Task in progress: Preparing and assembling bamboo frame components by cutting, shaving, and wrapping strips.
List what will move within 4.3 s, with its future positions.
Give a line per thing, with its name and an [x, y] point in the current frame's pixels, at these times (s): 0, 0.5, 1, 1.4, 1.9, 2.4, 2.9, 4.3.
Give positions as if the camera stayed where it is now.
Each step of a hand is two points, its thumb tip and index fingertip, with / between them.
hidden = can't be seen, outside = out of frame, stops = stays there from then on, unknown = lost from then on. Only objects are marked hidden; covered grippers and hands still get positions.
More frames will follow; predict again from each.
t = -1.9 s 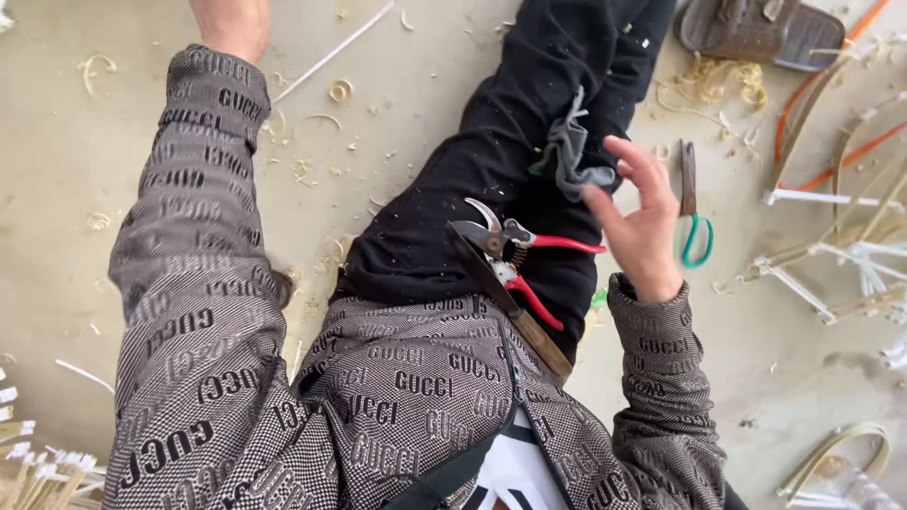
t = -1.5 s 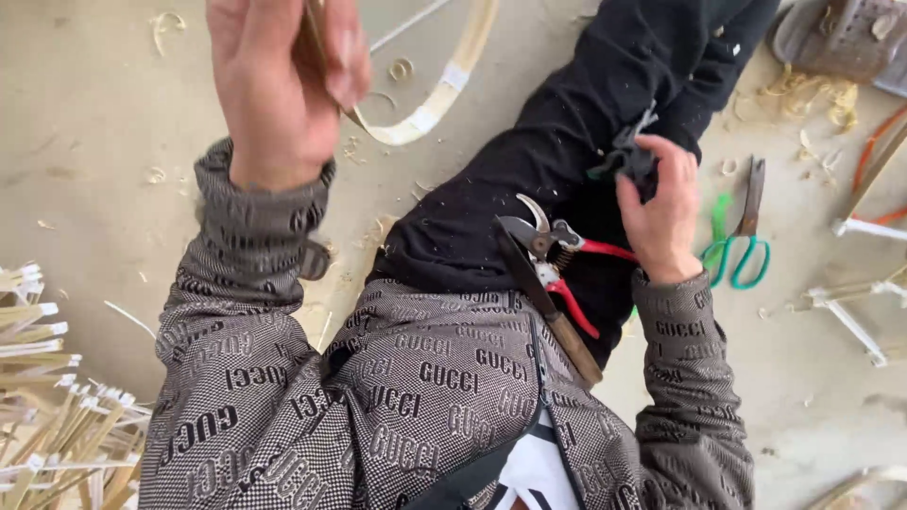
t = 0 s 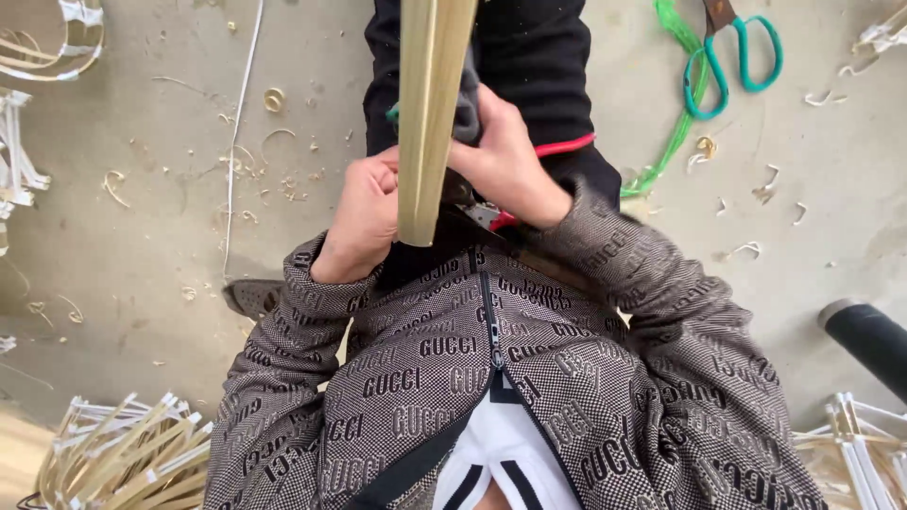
grey cloth glove with green cuff: [462, 111] [464, 148] [492, 61] outside [504, 97] [473, 53] [487, 41] [464, 77]
curved bamboo frame with white crossbar: [432, 106] [442, 107] [443, 101] [565, 157] [344, 86] [539, 170] [452, 157] [552, 99]
left hand: [445, 179]/[452, 143] [429, 182]/[438, 147] [434, 209]/[446, 190] [436, 155]/[478, 146] [270, 141]/[288, 110] [396, 225]/[427, 197] [394, 226]/[392, 188] [429, 201]/[445, 193]
right hand: [436, 112]/[441, 66] [429, 143]/[423, 110] [478, 70]/[475, 61] outside [503, 80]/[483, 50] [456, 69]/[450, 63] [483, 87]/[496, 42] [476, 113]/[485, 70]

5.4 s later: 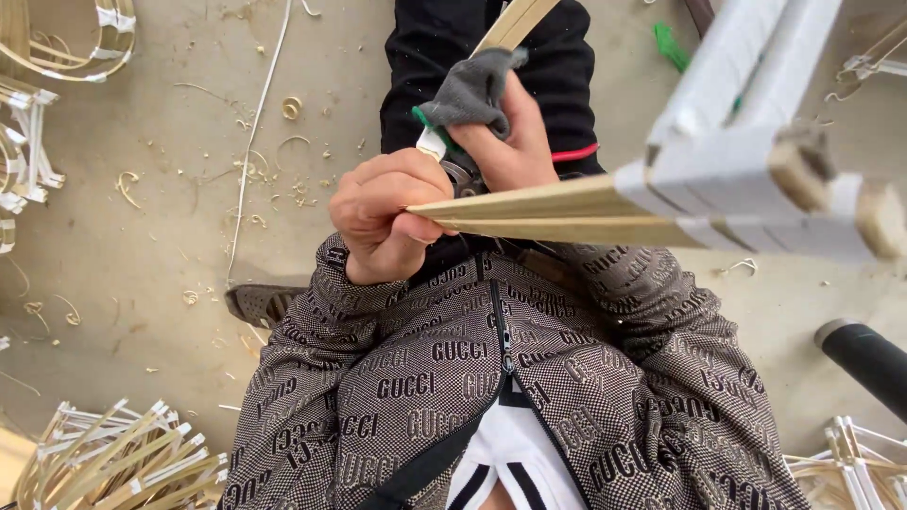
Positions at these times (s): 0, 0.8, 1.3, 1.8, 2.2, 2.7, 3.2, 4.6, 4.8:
grey cloth glove with green cuff: [471, 93] [531, 58] [533, 45] [536, 33] [538, 24] [519, 131] [513, 66] outside [501, 42]
curved bamboo frame with white crossbar: [609, 163] [587, 106] [511, 101] [521, 115] [527, 124] [479, 126] [569, 145] [582, 154] [539, 198]
left hand: [430, 230]/[448, 211] [440, 143]/[454, 92] [482, 177]/[498, 147] [475, 187]/[493, 170] [454, 196]/[475, 163] [466, 169]/[478, 149] [460, 169]/[484, 154] [452, 178]/[473, 126] [459, 87]/[468, 2]
right hand: [448, 111]/[455, 93] [498, 80]/[515, 50] unknown

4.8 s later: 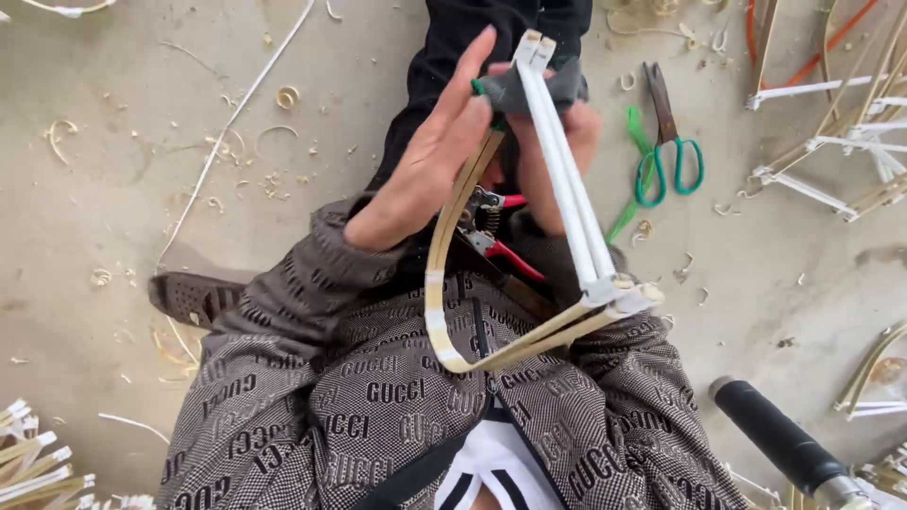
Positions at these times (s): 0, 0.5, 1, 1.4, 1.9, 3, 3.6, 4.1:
grey cloth glove with green cuff: [527, 89] [507, 81] [488, 116] stops
curved bamboo frame with white crossbar: [524, 227] [423, 241] [414, 264] [389, 273] [417, 297] [426, 285] [453, 298] [433, 299]
red-handled pruning shears: [489, 227] [489, 227] [489, 227] [489, 218] [523, 182] [589, 153] [528, 190] [513, 200]
left hand: [483, 116]/[496, 50] [452, 134]/[469, 91] [444, 149]/[467, 127] [434, 163]/[455, 127] [449, 179]/[468, 148] [459, 166]/[481, 133] [463, 183]/[485, 166] [452, 196]/[474, 166]
right hand: [529, 94]/[524, 76] [504, 136]/[524, 71] [483, 276]/[483, 178] [507, 244]/[494, 163] [543, 200]/[539, 143] [555, 168]/[595, 109] [558, 200]/[577, 121] [521, 235]/[515, 154]

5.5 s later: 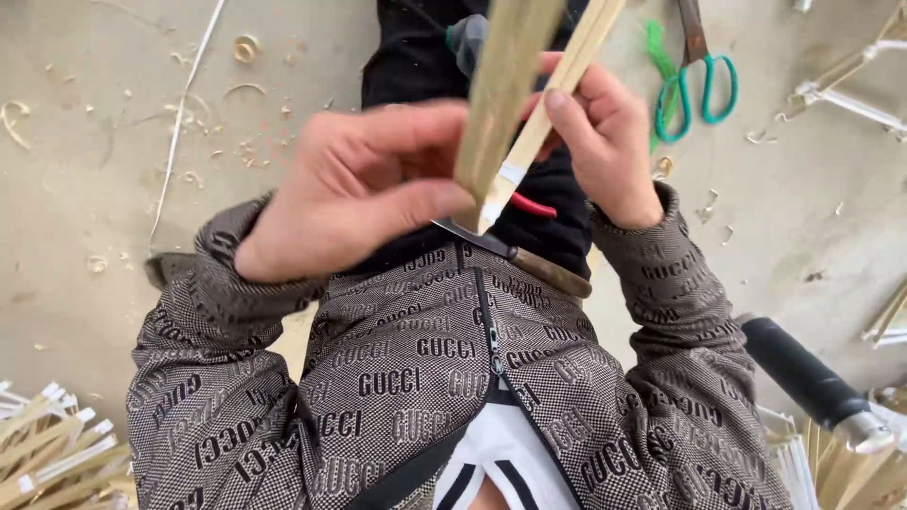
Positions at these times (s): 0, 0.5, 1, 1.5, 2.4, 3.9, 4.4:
grey cloth glove with green cuff: [466, 42] [466, 42] [466, 42] [466, 42] [466, 42] [416, 114] [499, 65]
curved bamboo frame with white crossbar: [524, 99] outside [805, 123] [805, 123] [805, 123] hidden hidden
curved bamboo frame with white crossbar: hidden hidden outside [277, 59] [507, 129] [510, 128] [481, 220]
left hand: [460, 191]/[487, 114] outside outside outside [364, 110]/[379, 83] [398, 125]/[412, 69] [389, 130]/[404, 68]
right hand: [557, 94]/[541, 65] outside/[897, 43] [810, 10]/outside [603, 66]/[592, 25] [518, 247]/[501, 175] [422, 121]/[423, 96] [586, 74]/[561, 51]

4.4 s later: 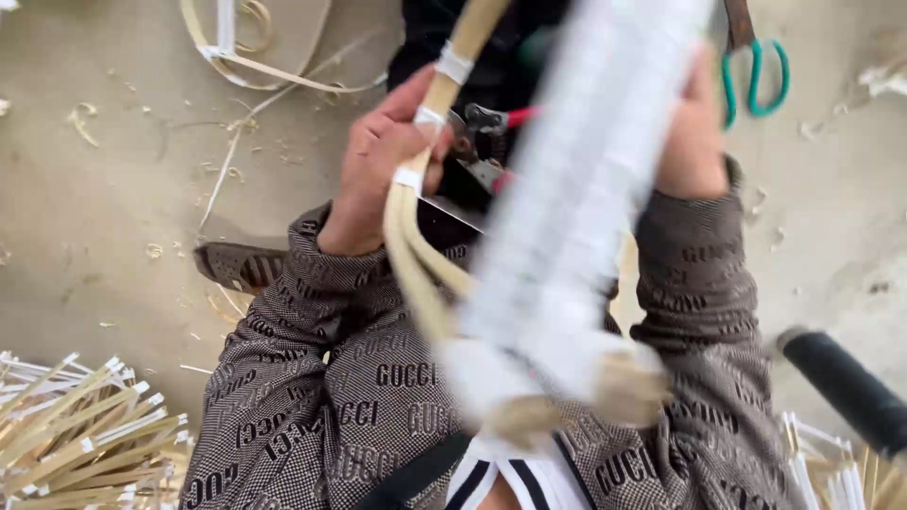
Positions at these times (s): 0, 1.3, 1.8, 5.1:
grey cloth glove with green cuff: [536, 50] hidden [514, 96] [501, 76]
curved bamboo frame with white crossbar: [517, 213] [448, 166] [345, 195] [521, 128]
left hand: [423, 124]/[439, 60] [457, 138]/[426, 55] [452, 140]/[425, 50] [444, 147]/[463, 118]
right hand: [632, 52]/[604, 29] [434, 115]/[446, 77] [488, 107]/[486, 66] [481, 92]/[491, 63]

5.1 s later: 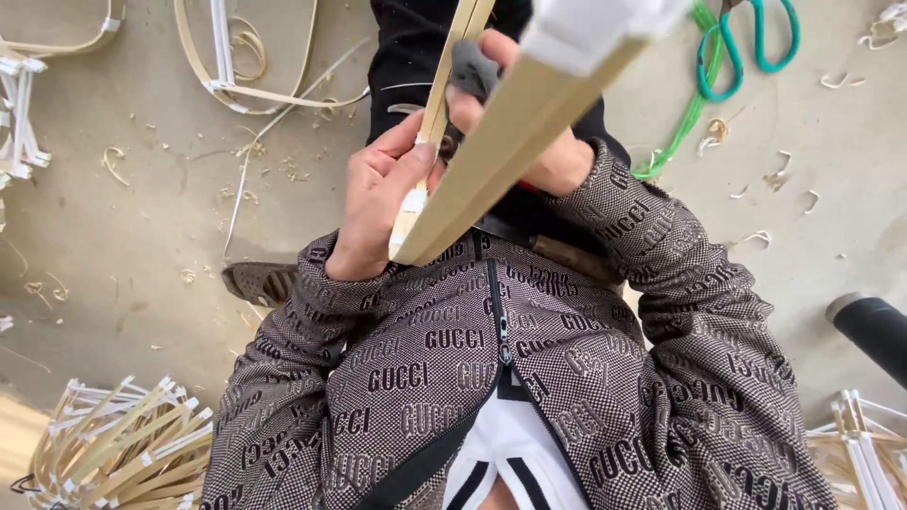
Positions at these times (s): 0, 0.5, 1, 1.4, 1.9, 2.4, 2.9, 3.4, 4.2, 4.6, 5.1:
grey cloth glove with green cuff: [475, 71] [506, 61] [479, 79] [460, 91] [470, 12] [570, 69] [480, 54] [435, 37] [455, 20] [463, 5] outside
curved bamboo frame with white crossbar: [503, 120] [424, 96] [482, 104] [395, 125] [480, 135] [257, 45] [554, 89] [476, 65] [480, 65] [464, 62] [489, 88]
left hand: [427, 148]/[446, 118] [416, 135]/[437, 113] [426, 169]/[452, 149] [429, 138]/[444, 153] [432, 153]/[449, 126] [260, 95]/[226, 45] [410, 203]/[440, 186] [410, 190]/[432, 170] [411, 193]/[438, 160] [395, 192]/[436, 179] [460, 154]/[478, 136]
right hand: [458, 90]/[466, 60] [492, 66]/[494, 38] outside [434, 101]/[440, 80] [454, 15]/[459, 21] [566, 22]/[529, 16] [456, 64]/[471, 41] [459, 63]/[457, 66] [509, 15]/[501, 10] outside [513, 20]/outside

